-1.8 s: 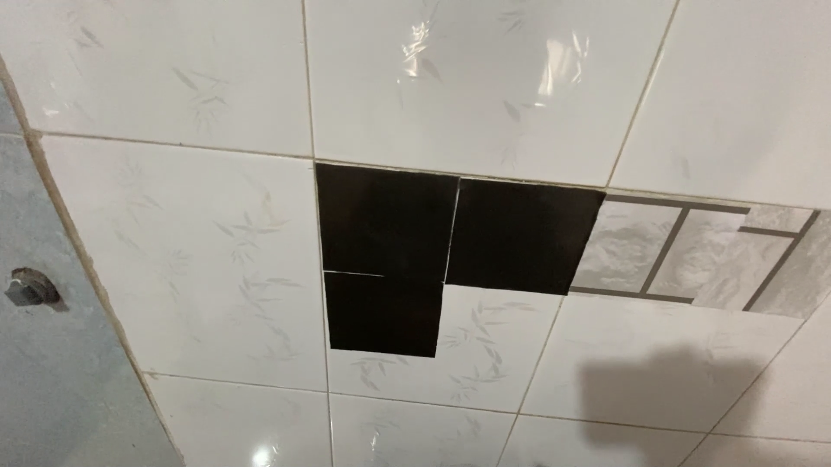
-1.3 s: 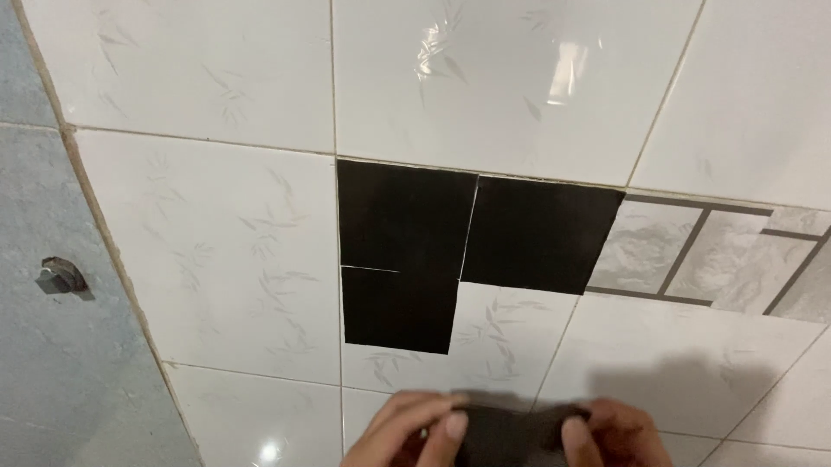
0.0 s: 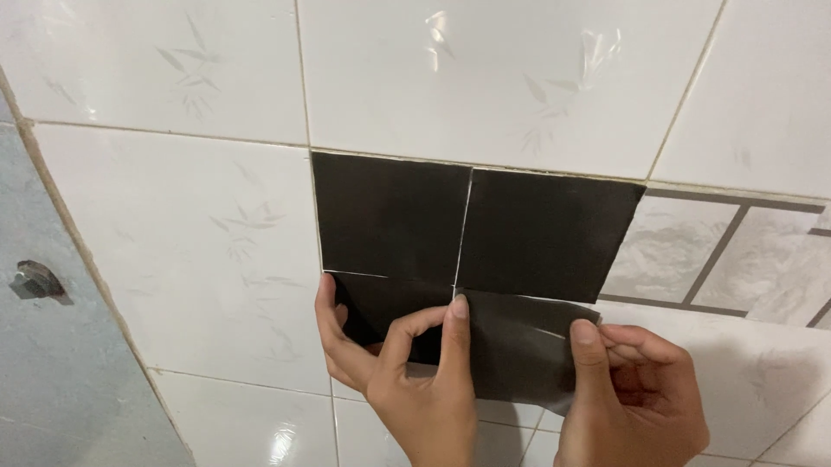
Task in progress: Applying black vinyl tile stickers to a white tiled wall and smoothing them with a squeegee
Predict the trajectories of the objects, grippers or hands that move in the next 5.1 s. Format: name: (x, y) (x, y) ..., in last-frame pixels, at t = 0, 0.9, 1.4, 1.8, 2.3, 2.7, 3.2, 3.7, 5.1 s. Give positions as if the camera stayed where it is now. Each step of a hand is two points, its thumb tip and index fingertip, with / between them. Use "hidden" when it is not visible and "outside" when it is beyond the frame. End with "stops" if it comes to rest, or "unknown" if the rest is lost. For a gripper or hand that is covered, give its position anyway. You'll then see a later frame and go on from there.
black vinyl tile sticker: (519, 348) (522, 348) (522, 350) (522, 352) (520, 351) (508, 353) (519, 348) (503, 357) (511, 342)
right hand: (582, 325)/(603, 331) (580, 319)/(603, 333) (583, 317)/(600, 334) (581, 316)/(601, 339) (596, 320)/(627, 331) (545, 307)/(604, 298) (475, 293)/(534, 275) (492, 299)/(611, 249) unknown

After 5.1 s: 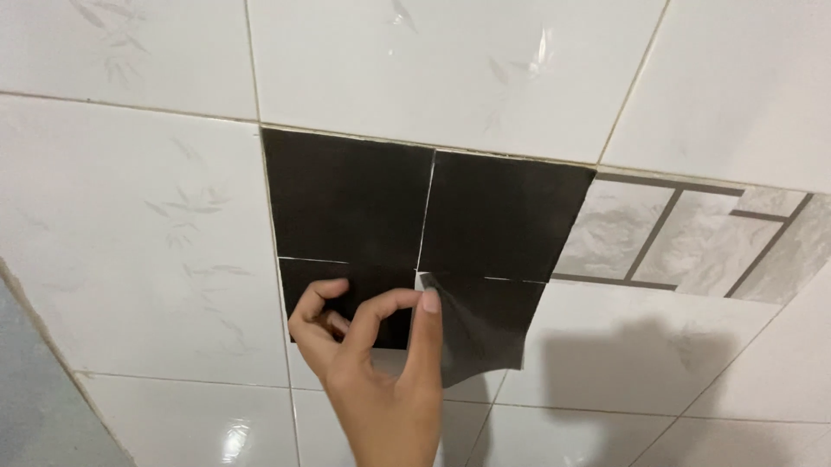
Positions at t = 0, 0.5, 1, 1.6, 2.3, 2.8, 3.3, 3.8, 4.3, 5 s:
black vinyl tile sticker: (480, 326) (476, 321) (472, 337) (466, 335) (463, 335) (467, 327) stops
pink and white squeegee: hidden hidden (538, 412) (541, 325) (538, 335) (544, 321) (549, 319) (528, 318) (527, 339) (515, 334)
left hand: (432, 300)/(429, 304) (440, 345)/(423, 296) (424, 348)/(404, 309) (422, 349)/(398, 323) (421, 350)/(411, 330) (427, 353)/(425, 351) (424, 354)/(422, 351) (422, 350)/(419, 348) (417, 353)/(418, 341) (412, 356)/(417, 346)

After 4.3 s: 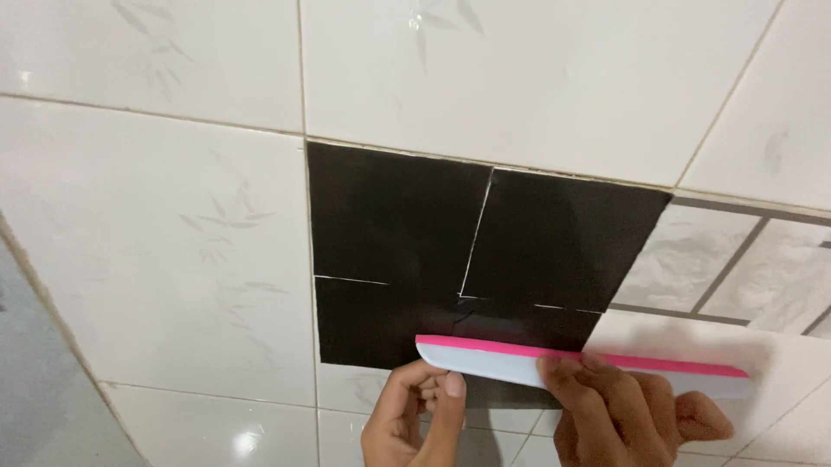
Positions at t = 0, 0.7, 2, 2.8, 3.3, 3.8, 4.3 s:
pink and white squeegee: (583, 368) (574, 365) (577, 372) (598, 381) (554, 385) (554, 402) (576, 384)
left hand: (457, 376)/(456, 362) (454, 381)/(456, 368) (447, 378)/(458, 388) (445, 386)/(460, 401) (450, 378)/(458, 392) (445, 395)/(446, 422) (425, 361)/(453, 414)
right hand: (596, 384)/(552, 362) (568, 359)/(542, 363) (593, 380)/(549, 367) (601, 371)/(557, 369) (546, 362)/(529, 387) (556, 401)/(525, 399) (575, 381)/(527, 372)

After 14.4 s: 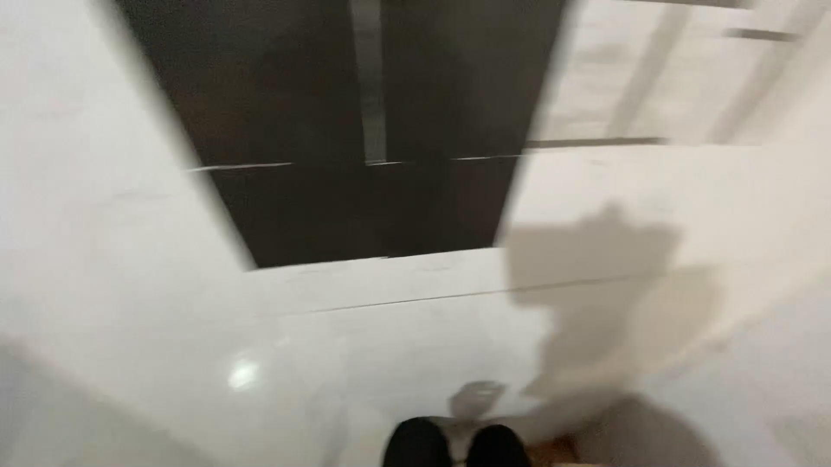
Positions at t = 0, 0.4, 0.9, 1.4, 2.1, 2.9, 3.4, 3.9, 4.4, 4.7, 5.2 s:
black vinyl tile sticker: hidden outside (416, 440) (363, 381) (316, 311) (321, 298) (322, 299) stops
right hand: (561, 464)/(556, 439) outside/(423, 387) unknown

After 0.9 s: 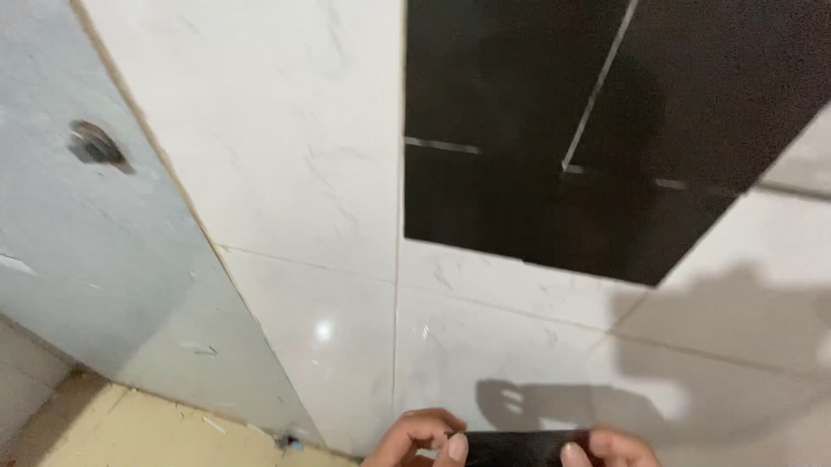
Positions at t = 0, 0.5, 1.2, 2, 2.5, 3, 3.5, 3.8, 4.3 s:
black vinyl tile sticker: (514, 453) (473, 374) (452, 292) (458, 281) stops
left hand: (463, 436)/(456, 445) (414, 329)/(413, 328) (398, 240)/(403, 254) (404, 233)/(407, 249) stops

